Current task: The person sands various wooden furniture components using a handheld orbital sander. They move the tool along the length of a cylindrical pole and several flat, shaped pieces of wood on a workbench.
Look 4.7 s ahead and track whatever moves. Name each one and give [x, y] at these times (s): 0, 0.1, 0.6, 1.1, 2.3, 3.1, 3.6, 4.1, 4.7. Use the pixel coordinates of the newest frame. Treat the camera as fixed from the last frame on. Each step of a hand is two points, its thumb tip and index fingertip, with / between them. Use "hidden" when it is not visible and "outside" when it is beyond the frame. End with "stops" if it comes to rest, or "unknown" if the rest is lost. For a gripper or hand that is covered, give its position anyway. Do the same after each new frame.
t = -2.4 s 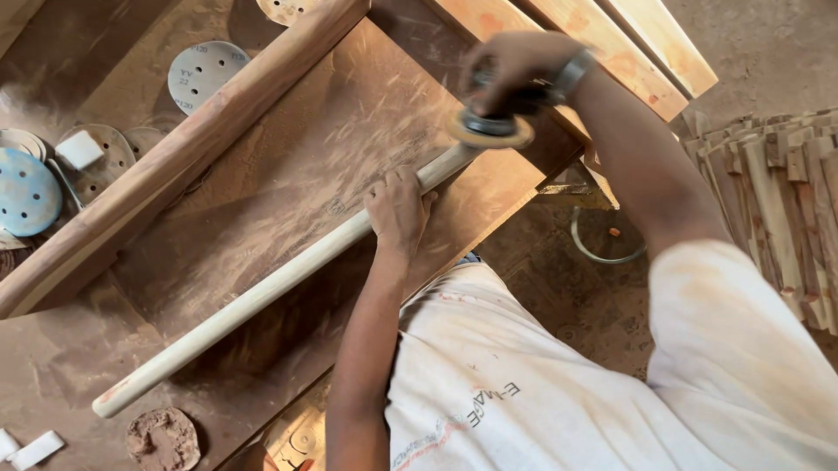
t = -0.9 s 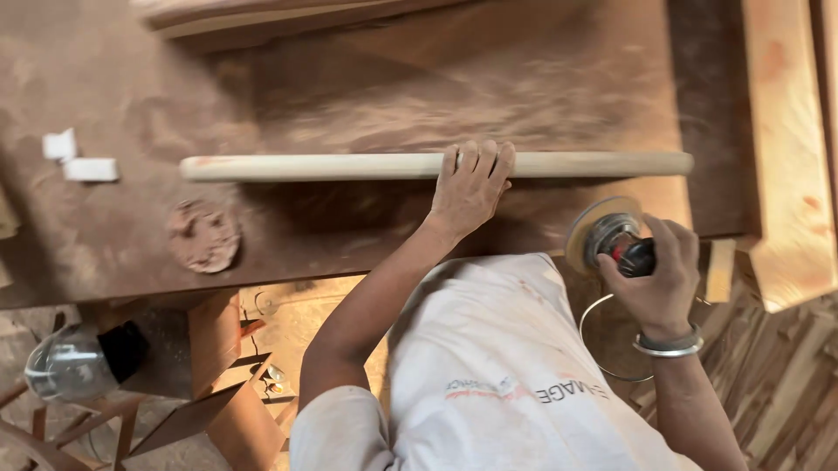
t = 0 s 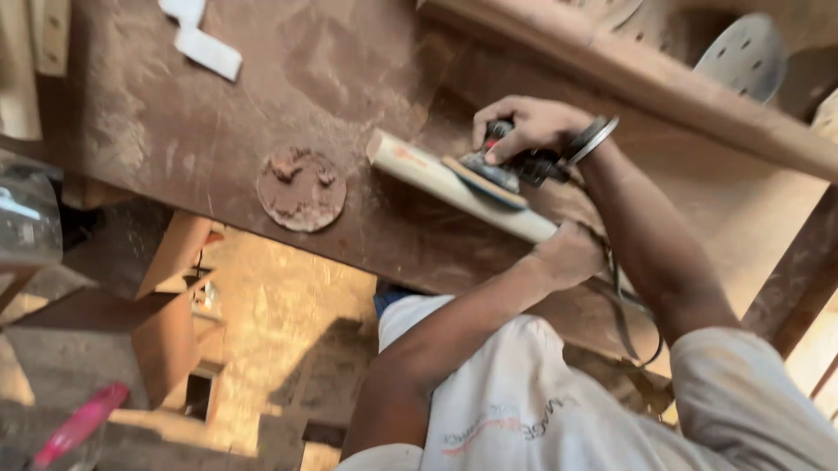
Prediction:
handheld orbital sander: [498, 162] [493, 157] [464, 199] [481, 191] [417, 183] [381, 197] [416, 179] [385, 195] [438, 237]
pale tapered wooden furniture leg: [524, 222] [524, 221] [427, 180] [539, 224] [538, 229] [533, 251] [534, 223] [538, 223] [648, 247]
left hand: [584, 252]/[582, 245] [588, 251]/[583, 246] [596, 257]/[592, 258] [597, 257]/[594, 254] [593, 273]/[591, 275] [623, 262]/[627, 245] [623, 259]/[624, 245] [619, 256]/[623, 243] [609, 241]/[613, 227]
right hand: [487, 165]/[481, 153] [486, 165]/[481, 153] [474, 222]/[473, 200] [483, 199]/[480, 173] [427, 177]/[423, 154] [409, 214]/[397, 198] [421, 187]/[404, 161] [404, 204]/[378, 175] [458, 229]/[457, 165]

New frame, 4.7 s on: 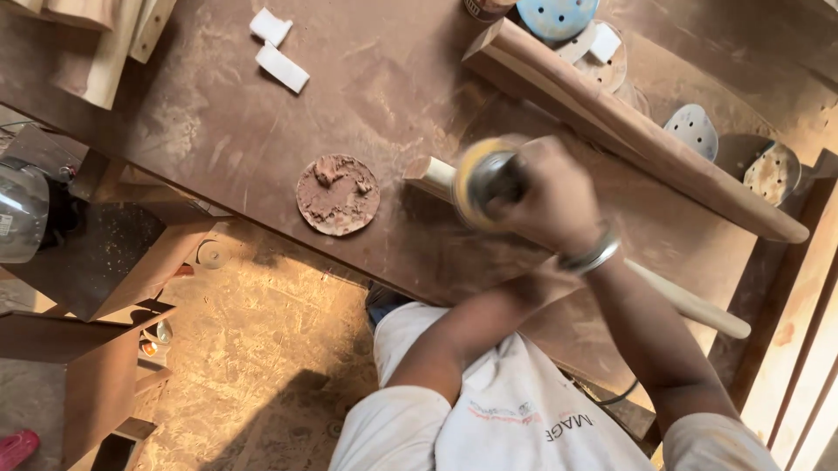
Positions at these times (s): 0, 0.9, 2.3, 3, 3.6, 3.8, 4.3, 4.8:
handheld orbital sander: [492, 184] [679, 303] [637, 438] [621, 417] [652, 389] [682, 401] stops
pale tapered wooden furniture leg: [635, 272] [597, 199] [644, 331] [585, 302] [603, 281] [620, 285] [569, 251] [565, 222]
left hand: [601, 265]/[605, 254] [452, 151]/[462, 150] [644, 345]/[658, 318] [692, 378]/[706, 367] [638, 321]/[657, 294] [577, 267]/[583, 237] [414, 168]/[411, 147] [457, 187]/[451, 175]
right hand: [495, 202]/[503, 144] [694, 283]/[695, 261] [716, 460]/[716, 413] [661, 427]/[701, 420] [697, 384]/[730, 376] [656, 334]/[688, 316] [576, 270]/[589, 245] [574, 249]/[586, 233]

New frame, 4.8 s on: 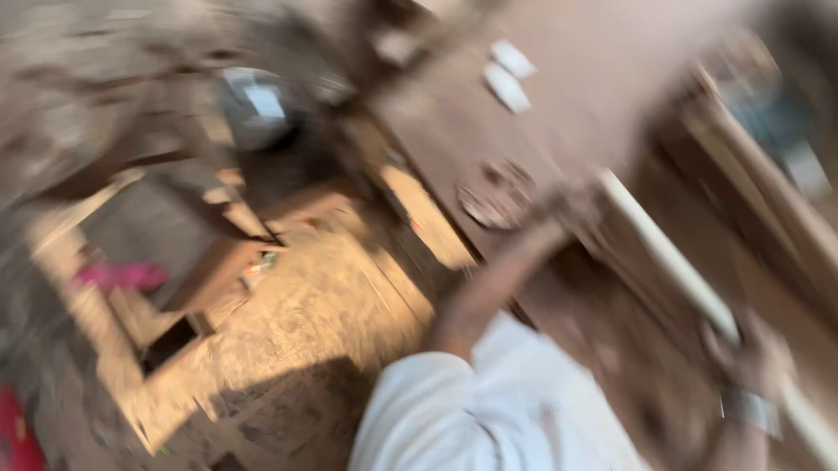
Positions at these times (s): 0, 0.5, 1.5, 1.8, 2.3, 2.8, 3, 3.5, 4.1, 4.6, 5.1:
pale tapered wooden furniture leg: [700, 298] [751, 362] [745, 355] [748, 352] [734, 356] [743, 411] [715, 389] [715, 416] [729, 407] [759, 384] [759, 386]
left hand: [604, 224]/[601, 216] [626, 191]/[615, 196] [638, 180]/[616, 189] [644, 177]/[624, 186] [650, 178]/[646, 183] [703, 276]/[690, 252] [689, 389]/[717, 366] [681, 455]/[759, 459] outside [767, 466]/outside [766, 463]/outside
right hand: [700, 326]/[719, 319] [710, 329]/[747, 325] [710, 350]/[724, 332] [712, 350]/[728, 332] outside outside outside outside outside outside outside

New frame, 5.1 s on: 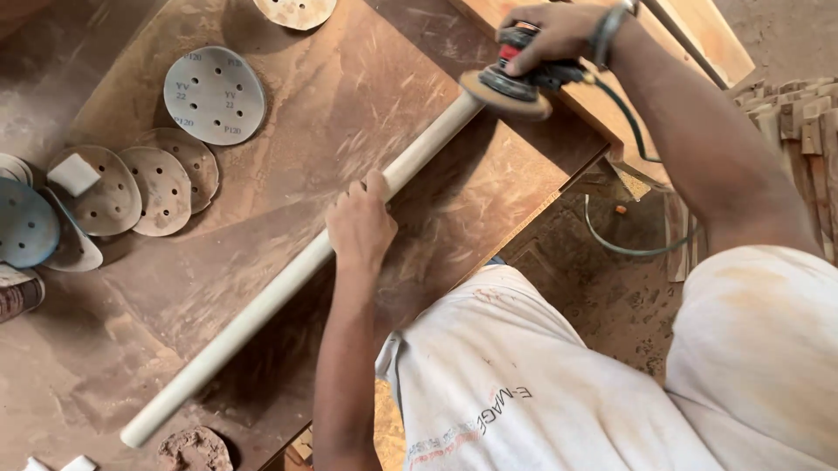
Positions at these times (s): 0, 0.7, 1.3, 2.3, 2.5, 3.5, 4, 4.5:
handheld orbital sander: [513, 79] [547, 147] [518, 156] [503, 188] [494, 82] [286, 310] outside [113, 449]
pale tapered wooden furniture leg: [301, 266] [304, 255] [289, 253] [246, 242] [222, 237] [273, 263] [250, 325] [179, 312]
left hand: [377, 208]/[375, 185] [397, 226]/[357, 173] [395, 216]/[359, 162] [262, 243]/[229, 214] [260, 235]/[213, 215] [298, 235]/[278, 225] [196, 303]/[175, 260] [250, 202]/[175, 203]
right hand: [511, 76]/[505, 37] [545, 156]/[559, 102] [523, 165]/[531, 122] [505, 184]/[518, 137] [495, 73]/[519, 28] [329, 275]/[275, 208] [155, 442]/[83, 465] [181, 376]/[111, 393]

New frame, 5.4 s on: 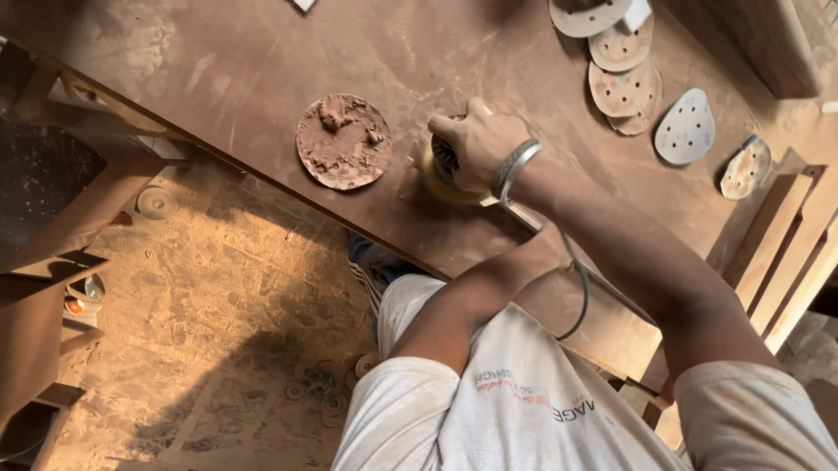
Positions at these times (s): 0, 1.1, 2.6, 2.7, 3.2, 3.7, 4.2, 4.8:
handheld orbital sander: [449, 160] [553, 159] [584, 342] [593, 332] [591, 202] [610, 172] [670, 281] [474, 166]
pale tapered wooden furniture leg: [563, 249] [569, 235] [660, 344] [655, 343] [656, 294] [632, 259] [616, 240] [608, 215]
left hand: [581, 259]/[612, 218] [425, 203]/[417, 185] [540, 230]/[555, 200] [542, 212]/[556, 183] [523, 168]/[518, 130] [528, 158]/[520, 114] [523, 184]/[535, 165] [586, 217]/[597, 180]
right hand: [460, 165]/[443, 125] [552, 176]/[599, 119] [569, 355]/[630, 343] [573, 344]/[637, 333] [577, 225]/[629, 177] [606, 196]/[639, 140] [664, 287]/[720, 257] [477, 178]/[462, 139]

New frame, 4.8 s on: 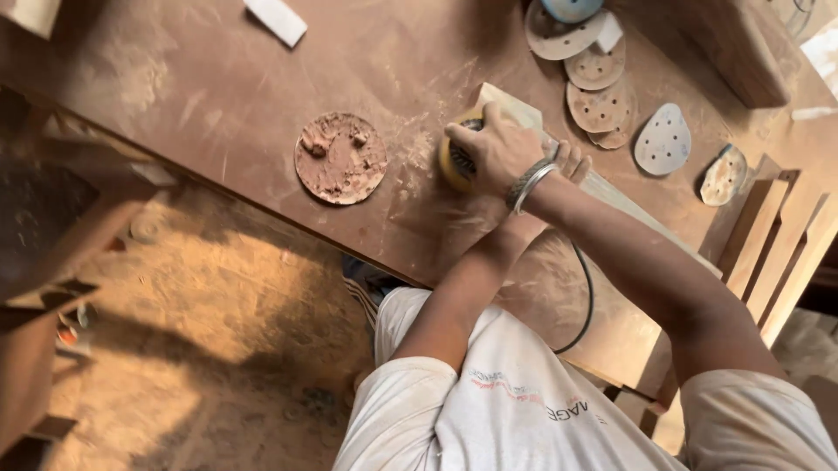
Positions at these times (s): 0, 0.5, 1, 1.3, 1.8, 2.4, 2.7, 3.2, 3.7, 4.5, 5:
handheld orbital sander: [463, 150] [525, 52] [661, 243] [602, 334] [600, 347] [592, 347] [588, 355] [592, 354] [581, 345] [683, 313] [574, 86]
pale tapered wooden furniture leg: [596, 190] [585, 196] [604, 208] [640, 264] [660, 267] [660, 267] [660, 267] [660, 267] [648, 260] [624, 229] [620, 203]
left hand: [575, 194]/[581, 157] [572, 198]/[575, 145] [561, 187]/[552, 136] [537, 175]/[513, 124] [515, 178]/[494, 127] [497, 189]/[486, 137] [483, 193]/[472, 152] [501, 227]/[497, 188] [555, 251]/[595, 192] [582, 215]/[591, 204] [607, 190]/[609, 184]
right hand: [468, 162]/[449, 124] [518, 53]/[513, 21] [643, 251]/[707, 233] [591, 342]/[638, 328] [580, 354]/[634, 352] [573, 354]/[626, 345] [573, 366]/[621, 351] [577, 357]/[626, 353] [572, 350]/[616, 348] [671, 334]/[717, 284] [583, 104]/[565, 45]

